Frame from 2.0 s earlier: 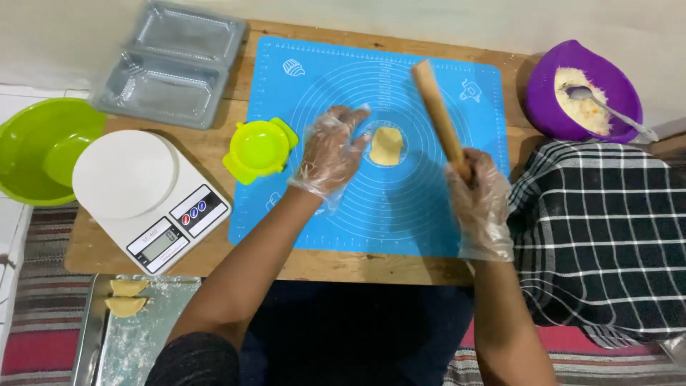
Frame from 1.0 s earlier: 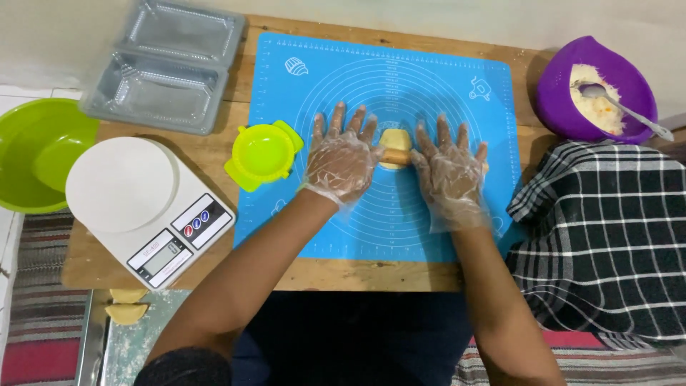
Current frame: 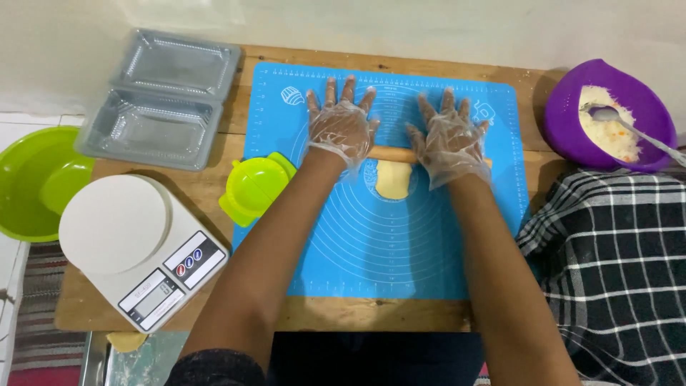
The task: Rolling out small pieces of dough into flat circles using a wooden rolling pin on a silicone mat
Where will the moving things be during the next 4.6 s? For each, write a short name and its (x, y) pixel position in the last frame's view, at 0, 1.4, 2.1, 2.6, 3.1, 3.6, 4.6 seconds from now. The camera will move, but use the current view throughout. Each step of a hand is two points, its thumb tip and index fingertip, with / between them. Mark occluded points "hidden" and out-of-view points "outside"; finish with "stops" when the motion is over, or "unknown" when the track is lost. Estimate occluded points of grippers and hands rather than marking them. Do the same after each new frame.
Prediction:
wooden rolling pin: (419, 158) (415, 204) (415, 172) (418, 157) (419, 158) (415, 180) (415, 191)
left hand: (376, 120)/(371, 90) (374, 227)/(375, 184) (386, 145)/(375, 117) (386, 111)/(376, 81) (384, 115)/(379, 83) (384, 165)/(382, 136) (378, 193)/(369, 159)
right hand: (413, 131)/(420, 95) (406, 220)/(413, 182) (415, 155)/(418, 127) (406, 124)/(417, 100) (407, 126)/(420, 99) (410, 167)/(410, 138) (407, 194)/(406, 164)

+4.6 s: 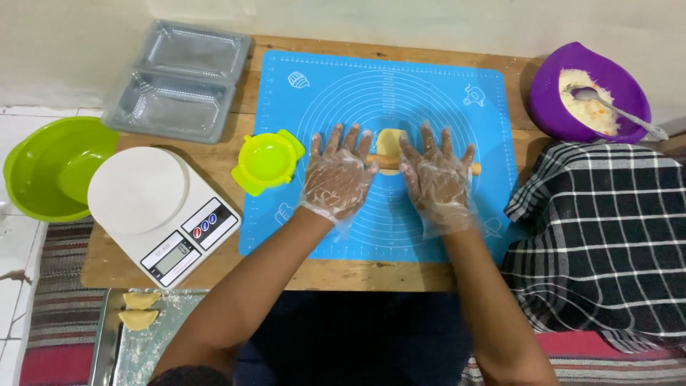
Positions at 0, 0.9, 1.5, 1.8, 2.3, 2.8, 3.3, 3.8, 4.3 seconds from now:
wooden rolling pin: (411, 164) (409, 135) (408, 148) (407, 158) (408, 172) (407, 148) (408, 133) (409, 148) (406, 172)
left hand: (376, 165)/(368, 135) (376, 90)/(365, 64) (377, 129)/(372, 106) (373, 155)/(373, 125) (367, 196)/(368, 159) (380, 130)/(368, 106) (378, 92)/(369, 71) (378, 134)/(373, 110) (367, 195)/(364, 162)
right hand: (404, 167)/(402, 142) (398, 100)/(407, 79) (404, 138)/(403, 111) (391, 157)/(398, 130) (397, 196)/(399, 159) (404, 133)/(403, 109) (402, 104)/(406, 86) (395, 143)/(401, 112) (403, 192)/(401, 168)

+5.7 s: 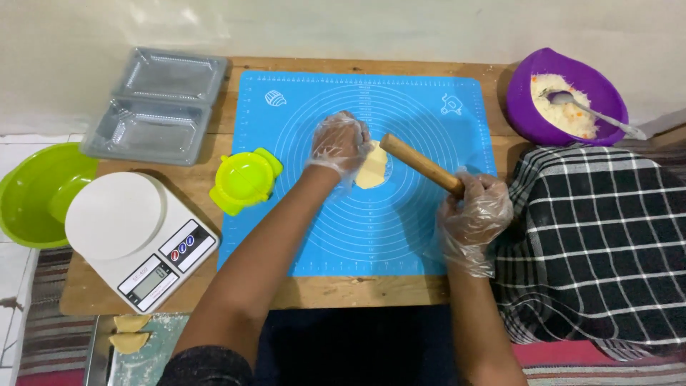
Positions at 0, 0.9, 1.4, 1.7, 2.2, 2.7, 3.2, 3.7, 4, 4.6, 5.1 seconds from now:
wooden rolling pin: (428, 168) (445, 176) (445, 175) (446, 175) (439, 175) (404, 176) (393, 171) (386, 165) (384, 169) (383, 178) (383, 181)
flat piece of pale yellow dough: (371, 165) (372, 164) (373, 129) (370, 144) (366, 169) stops
left hand: (368, 138)/(367, 142) (371, 145)/(373, 144) (372, 122)/(371, 121) (363, 139)/(358, 135) (341, 168)/(341, 157) (335, 149)/(337, 133) (340, 163)/(337, 155) (341, 138)/(334, 118) (342, 148)/(338, 125) (342, 171)/(340, 142) (341, 174)/(338, 147)
right hand: (458, 193)/(459, 175) (471, 189)/(468, 179) (469, 188)/(467, 179) (470, 189)/(469, 180) (465, 191)/(469, 174) (409, 187)/(406, 170) (400, 155)/(402, 149) (387, 137)/(400, 118) (392, 143)/(398, 125) (389, 165)/(394, 146) (389, 174)/(394, 153)

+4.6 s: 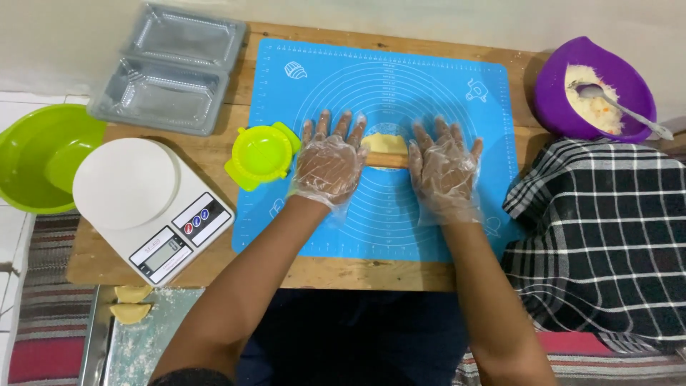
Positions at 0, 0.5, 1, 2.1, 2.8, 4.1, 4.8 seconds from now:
wooden rolling pin: (404, 161) (403, 164) (403, 144) (402, 158) (401, 152) (400, 138) (400, 161)
left hand: (364, 151)/(362, 121) (363, 154)/(360, 126) (364, 104)/(355, 78) (364, 146)/(362, 116) (365, 132)/(355, 105) (359, 103)/(353, 76) (358, 157)/(354, 124)
right hand: (411, 148)/(416, 129) (410, 157)/(415, 136) (405, 119)/(417, 97) (401, 149)/(410, 129) (410, 134)/(432, 105) (398, 110)/(410, 90) (397, 162)/(411, 132)

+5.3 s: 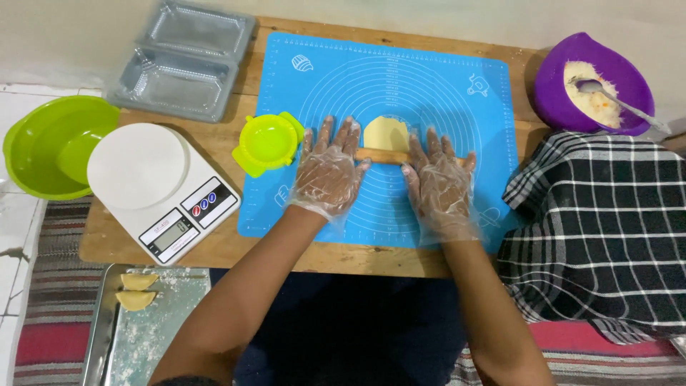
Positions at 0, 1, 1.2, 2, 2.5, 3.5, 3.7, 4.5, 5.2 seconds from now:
wooden rolling pin: (402, 158) (401, 123) (401, 131) (402, 155) (401, 162) (484, 111) (493, 110) (491, 108) (410, 136)
left hand: (367, 161)/(355, 126) (369, 84)/(352, 55) (369, 102)/(358, 78) (366, 166)/(361, 129) (322, 89)/(322, 82) (361, 121)/(347, 124) (386, 124)/(381, 130) (376, 152)/(365, 157) (372, 123)/(367, 106)
right hand: (404, 167)/(412, 139) (396, 88)/(410, 62) (400, 107)/(410, 83) (404, 165)/(405, 138) (416, 171)/(410, 149) (495, 162)/(503, 136) (500, 162)/(511, 136) (494, 160)/(508, 136) (413, 144)/(419, 142)

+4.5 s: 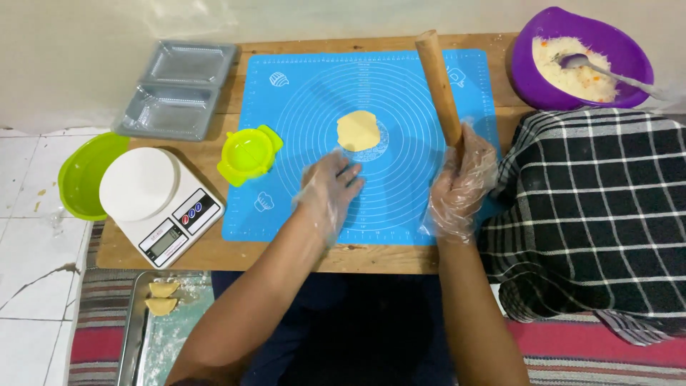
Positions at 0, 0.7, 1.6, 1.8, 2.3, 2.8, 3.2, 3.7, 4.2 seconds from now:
wooden rolling pin: (443, 98) (384, 136) (374, 119) (375, 116) (373, 126) (371, 138) (370, 147) (371, 153) (373, 128)
left hand: (340, 154)/(339, 160) (344, 127)/(339, 111) (328, 100)/(313, 70) (334, 99)/(313, 64) (339, 108)/(332, 85) (338, 140)/(335, 112) (342, 163)/(338, 130) (346, 177)/(339, 145) (338, 114)/(322, 95)
right hand: (456, 150)/(463, 123) (390, 144)/(397, 141) (366, 82)/(380, 57) (366, 73)/(378, 49) (373, 97)/(381, 78) (374, 125)/(383, 106) (377, 143)/(384, 118) (386, 156)/(386, 130) (373, 103)/(376, 79)

